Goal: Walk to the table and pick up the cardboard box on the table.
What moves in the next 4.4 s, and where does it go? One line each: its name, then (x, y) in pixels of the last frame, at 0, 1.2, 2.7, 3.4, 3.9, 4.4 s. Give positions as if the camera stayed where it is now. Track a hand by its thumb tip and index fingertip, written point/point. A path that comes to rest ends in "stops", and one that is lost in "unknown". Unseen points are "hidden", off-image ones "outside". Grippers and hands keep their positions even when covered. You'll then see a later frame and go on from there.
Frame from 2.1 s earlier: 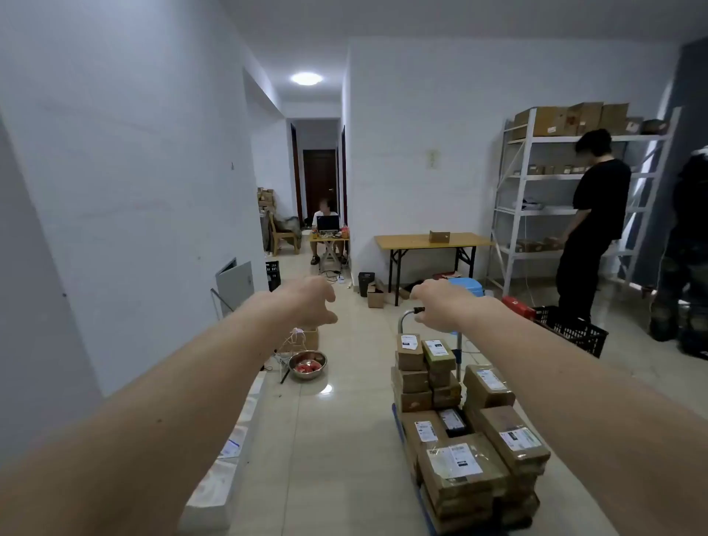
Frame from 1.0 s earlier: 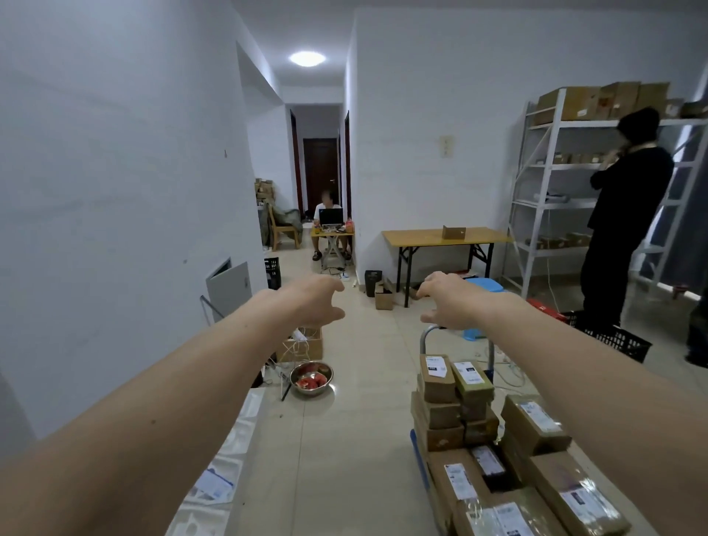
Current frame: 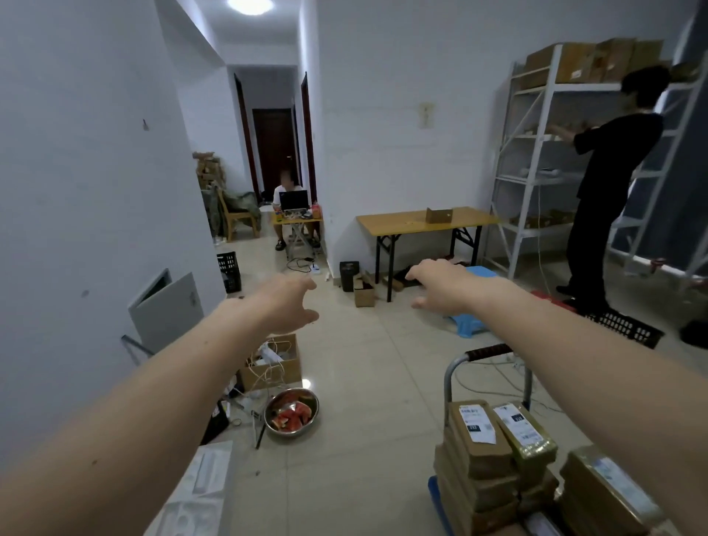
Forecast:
left hand: (319, 315)/(316, 283) (344, 224)/(346, 209) (391, 193)/(391, 192) (404, 192)/(405, 192) (421, 192)/(422, 193) (436, 190)/(436, 191)
right hand: (410, 301)/(407, 277) (376, 227)/(379, 220) (404, 194)/(406, 193) (416, 190)/(418, 189) (435, 189)/(436, 188) (443, 189)/(444, 188)

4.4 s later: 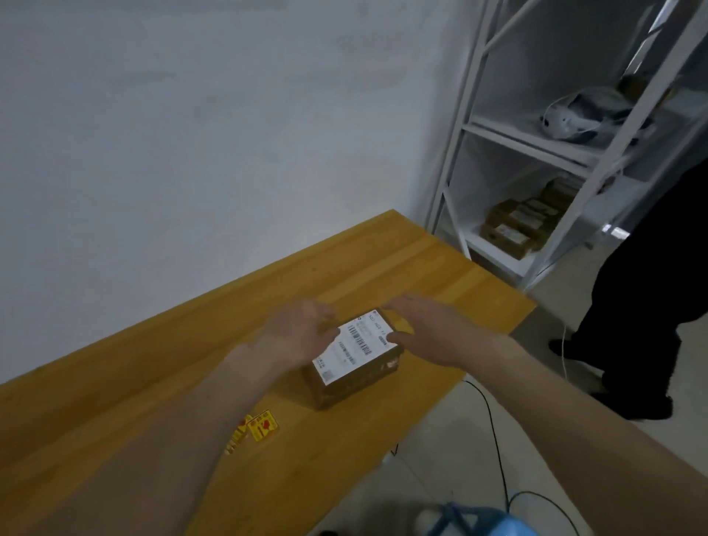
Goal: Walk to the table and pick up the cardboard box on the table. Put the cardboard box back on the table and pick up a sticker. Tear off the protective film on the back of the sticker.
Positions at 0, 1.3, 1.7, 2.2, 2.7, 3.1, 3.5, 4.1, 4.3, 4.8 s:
yellow and red fragile sticker: (263, 425) (263, 425) (263, 425) (264, 425) (322, 426) (348, 448) (364, 443) (360, 407) stops
left hand: (340, 325)/(336, 309) (302, 365)/(293, 351) (327, 467)/(305, 451) (290, 443)/(261, 429) (349, 450)/(328, 433) (343, 462)/(338, 456) (360, 459)/(364, 449) (367, 422)/(369, 425) (367, 418)/(368, 422) (363, 420)/(359, 417)
right hand: (386, 333)/(380, 300) (348, 339)/(329, 328) (371, 459)/(343, 439) (350, 458)/(327, 441) (352, 438)/(341, 436) (372, 475)/(345, 442) (379, 449)/(378, 450) (377, 410)/(378, 398) (372, 411)/(371, 403) (375, 405)/(374, 413)

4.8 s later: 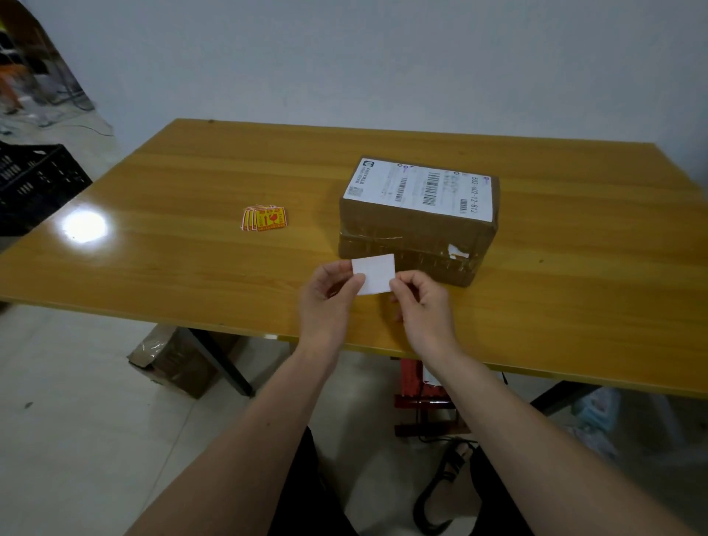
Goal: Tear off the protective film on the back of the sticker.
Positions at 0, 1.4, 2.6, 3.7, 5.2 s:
yellow and red fragile sticker: (374, 274) (385, 286) (384, 295) (383, 297) (386, 290)
left hand: (362, 274)/(359, 266) (387, 286)/(389, 278) (389, 285)/(396, 275) (388, 285)/(392, 275) (388, 284)/(389, 274)

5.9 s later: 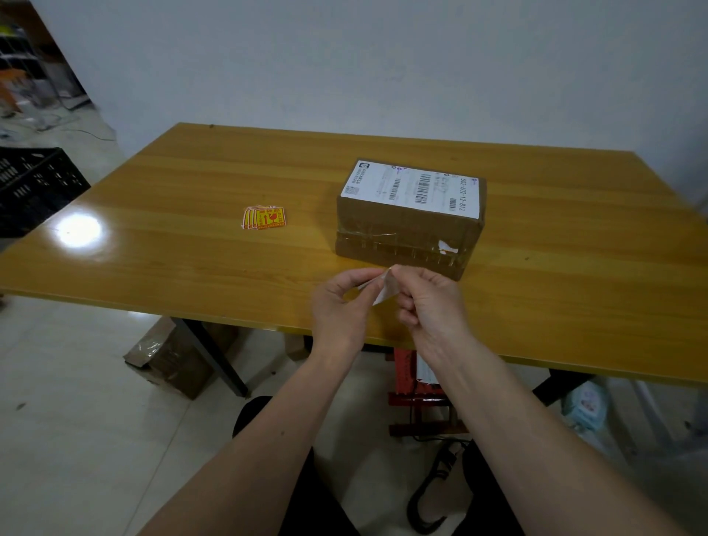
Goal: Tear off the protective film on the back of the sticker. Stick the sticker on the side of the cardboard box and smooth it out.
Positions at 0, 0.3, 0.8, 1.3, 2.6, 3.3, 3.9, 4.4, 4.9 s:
yellow and red fragile sticker: (383, 287) (383, 281) (381, 289) (397, 262) (376, 269) (423, 270) (423, 275) (414, 277) (408, 280)
white sticker backing film: hidden hidden hidden hidden (418, 273) (520, 281) (514, 286) (508, 291) (508, 291)
left hand: (385, 278)/(390, 269) (388, 273)/(390, 269) (385, 273)/(386, 266) (378, 269)/(387, 270) (353, 262)/(355, 262) (400, 255)/(405, 255) (399, 262)/(400, 260) (393, 269)/(396, 262) (384, 275)/(387, 263)
right hand: (391, 270)/(393, 274) (388, 273)/(384, 281) (385, 272)/(386, 282) (382, 276)/(386, 286) (436, 278)/(439, 286) (501, 291)/(508, 297) (456, 275)/(451, 279) (420, 290)/(421, 293) (422, 280)/(424, 282)

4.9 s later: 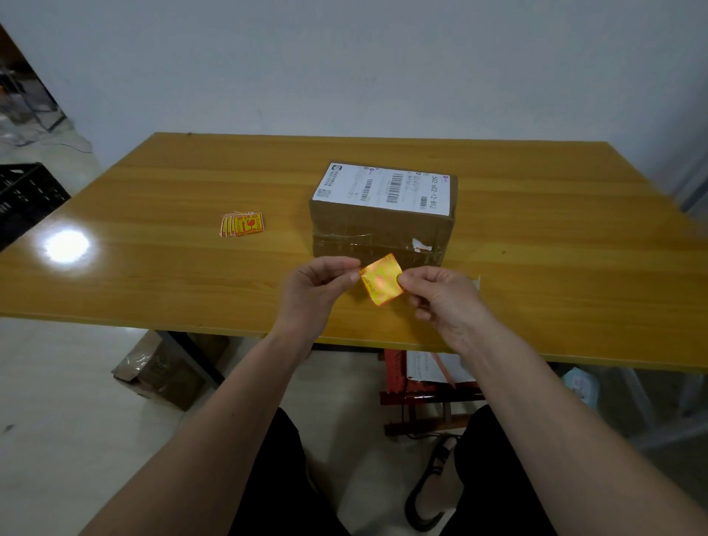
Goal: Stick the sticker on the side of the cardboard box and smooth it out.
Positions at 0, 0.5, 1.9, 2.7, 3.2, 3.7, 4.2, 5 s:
yellow and red fragile sticker: (382, 280) (385, 282) (370, 260) (393, 236) (399, 230) stops
left hand: (358, 276)/(361, 264) (384, 271)/(385, 256) (354, 258)/(355, 255) (361, 215)/(366, 188) (368, 215)/(373, 193) (383, 215)/(374, 193) (384, 214)/(373, 192) (384, 220)/(372, 193)
right hand: (396, 279)/(398, 281) (392, 260)/(393, 262) (382, 262)/(383, 268) (409, 236)/(407, 239) (416, 233)/(414, 233) (413, 231)/(411, 234) (413, 230)/(411, 236) (433, 218)/(440, 234)

